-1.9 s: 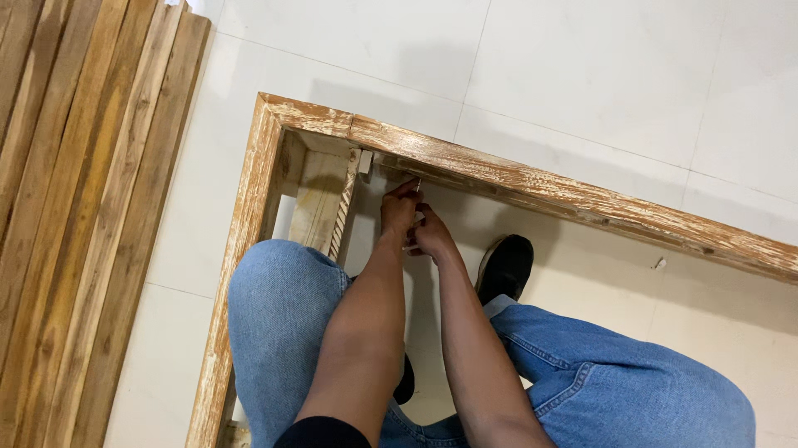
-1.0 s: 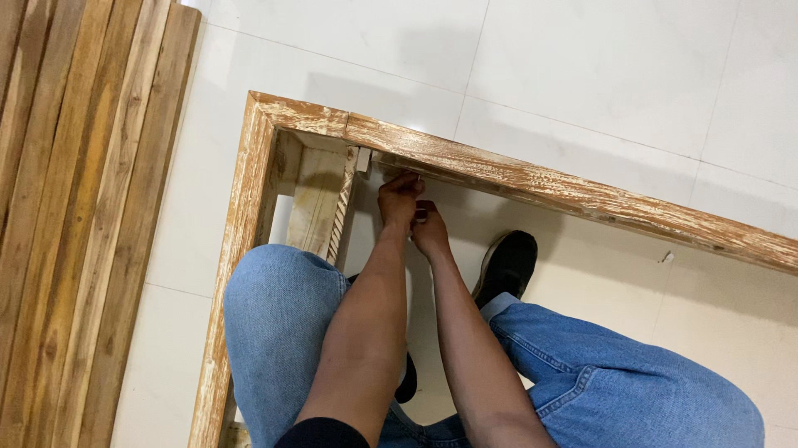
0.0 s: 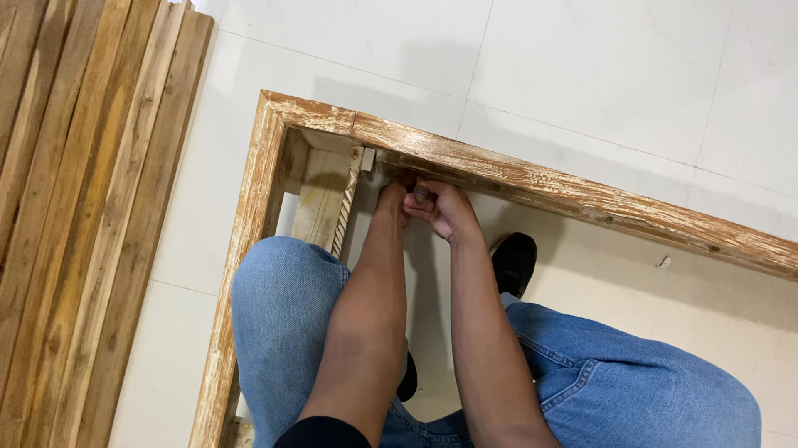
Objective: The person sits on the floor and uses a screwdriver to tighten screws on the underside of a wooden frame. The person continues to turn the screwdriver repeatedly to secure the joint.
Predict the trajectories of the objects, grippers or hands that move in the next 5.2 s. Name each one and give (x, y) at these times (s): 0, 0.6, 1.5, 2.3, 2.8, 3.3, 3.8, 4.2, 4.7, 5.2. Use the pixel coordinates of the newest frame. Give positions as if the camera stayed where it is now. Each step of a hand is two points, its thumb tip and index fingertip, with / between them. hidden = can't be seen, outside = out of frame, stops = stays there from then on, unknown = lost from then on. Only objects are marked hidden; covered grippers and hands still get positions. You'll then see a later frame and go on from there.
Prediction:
clear-handled screwdriver with yellow collar: (420, 193) (422, 187) (412, 220) (410, 216) (413, 195) (413, 217) (412, 215) stops
left hand: (400, 191)/(411, 195) (407, 182)/(417, 185) (420, 185)/(421, 174) (424, 176)/(423, 176) (415, 178)/(418, 187) (416, 187)/(425, 185) (416, 182)/(419, 176) stops
right hand: (416, 184)/(416, 189) (425, 178)/(420, 177) (415, 216)/(413, 201) (412, 207)/(411, 206) (416, 179)/(415, 187) (408, 216)/(411, 207) (416, 211)/(410, 198) (416, 208)/(413, 194) stops

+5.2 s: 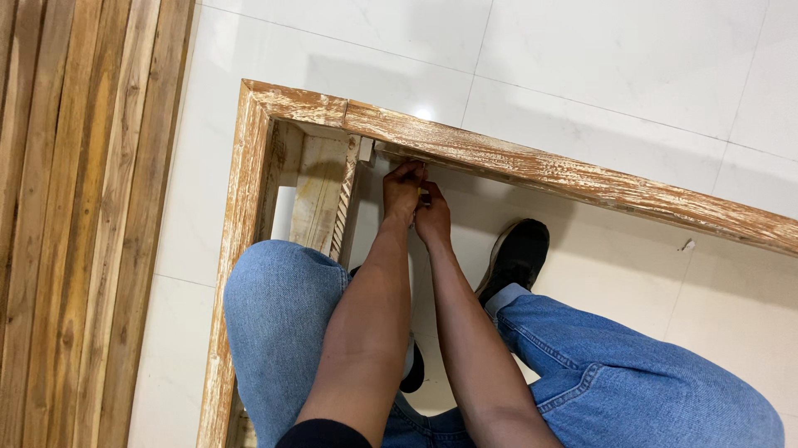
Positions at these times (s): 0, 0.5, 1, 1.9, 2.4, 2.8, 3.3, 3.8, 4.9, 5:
right hand: (422, 202)/(417, 181) (418, 200)/(415, 182) (416, 184)/(416, 185) (418, 205)/(413, 190) (423, 201)/(421, 185) (431, 200)/(424, 185) (423, 182)/(422, 181) (420, 209)/(415, 194) (423, 196)/(417, 180) (423, 195)/(416, 182)

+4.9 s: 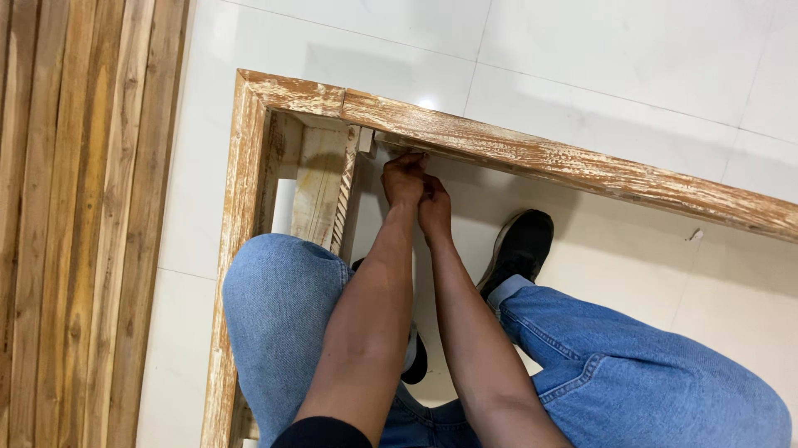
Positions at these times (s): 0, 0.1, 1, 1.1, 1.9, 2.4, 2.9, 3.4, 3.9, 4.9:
left hand: (426, 156)/(424, 154) (427, 157)/(425, 155) (420, 155)/(421, 159) (417, 154)/(422, 161) (420, 172)/(433, 158) (422, 160)/(429, 154) stops
right hand: (426, 187)/(419, 172) (426, 186)/(419, 173) (420, 181)/(420, 175) (423, 168)/(423, 162) (415, 209)/(412, 204) (418, 201)/(414, 191) (411, 199)/(410, 203) (408, 201)/(407, 207) (406, 208)/(411, 197) (414, 182)/(418, 190)

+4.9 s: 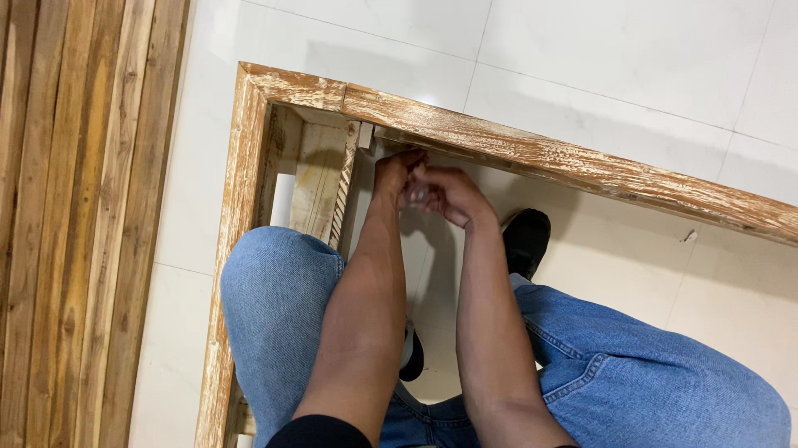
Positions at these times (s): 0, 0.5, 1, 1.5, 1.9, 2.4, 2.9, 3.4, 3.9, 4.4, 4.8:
clear-handled screwdriver with yellow collar: (416, 188) (415, 197) (416, 192) (416, 193) (416, 192) (416, 194) (420, 172) (415, 199) (415, 193) (413, 191) (412, 198)
right hand: (411, 179)/(414, 187) (408, 203)/(408, 188) (408, 200)/(406, 185) (407, 194)/(407, 185) (408, 192)/(407, 184) (411, 191)/(412, 178) (420, 157)/(412, 164) (410, 186)/(410, 189) (410, 191)/(407, 181) (416, 190)/(407, 177) (419, 183)/(410, 172)

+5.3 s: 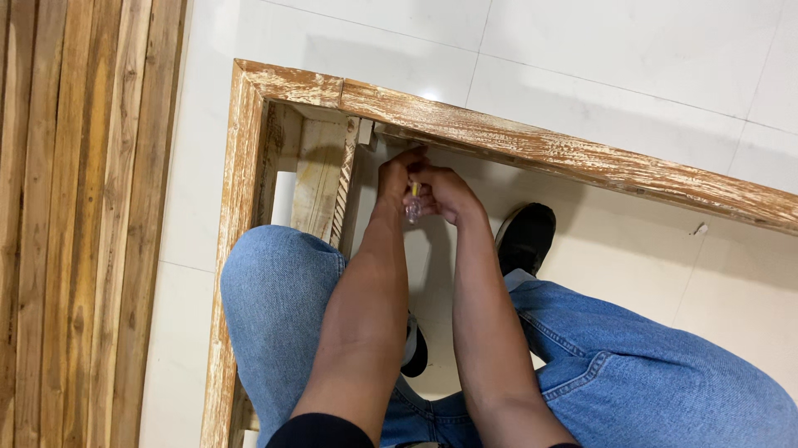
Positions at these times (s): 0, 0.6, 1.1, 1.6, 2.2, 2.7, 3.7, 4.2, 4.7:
clear-handled screwdriver with yellow collar: (414, 195) (416, 193) (416, 186) (412, 184) (414, 191) (415, 187) (408, 185) (408, 187) (404, 171)
left hand: (423, 151)/(428, 155) (425, 151)/(427, 147) (430, 146)/(430, 146) (423, 147)/(424, 152) (424, 152)/(427, 146) (428, 147)/(427, 143) (409, 167)/(402, 170) (414, 149)/(417, 146) (405, 143)/(406, 162)
right hand: (409, 174)/(403, 182) (415, 180)/(412, 170) (411, 190)/(410, 186) (401, 175)/(404, 183) (409, 189)/(412, 174) (418, 183)/(412, 169) (405, 188)/(403, 178) (408, 176)/(403, 170) (407, 155)/(404, 157)

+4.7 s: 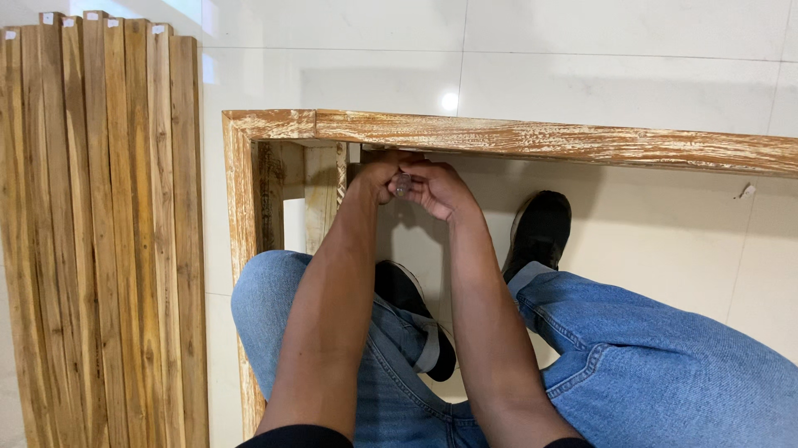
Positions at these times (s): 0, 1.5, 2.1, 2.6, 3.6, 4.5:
clear-handled screwdriver with yellow collar: (401, 182) (415, 194) (410, 199) (408, 210) (414, 196) (416, 197)
left hand: (403, 154)/(407, 172) (427, 166)/(423, 158) (426, 157)/(424, 164) (430, 171)/(422, 170) (428, 163)/(420, 158) (434, 152)/(434, 156)
right hand: (395, 167)/(395, 169) (407, 191)/(407, 182) (404, 192)/(404, 186) (397, 205)/(399, 202) (406, 194)/(403, 186) (402, 182)/(407, 178)

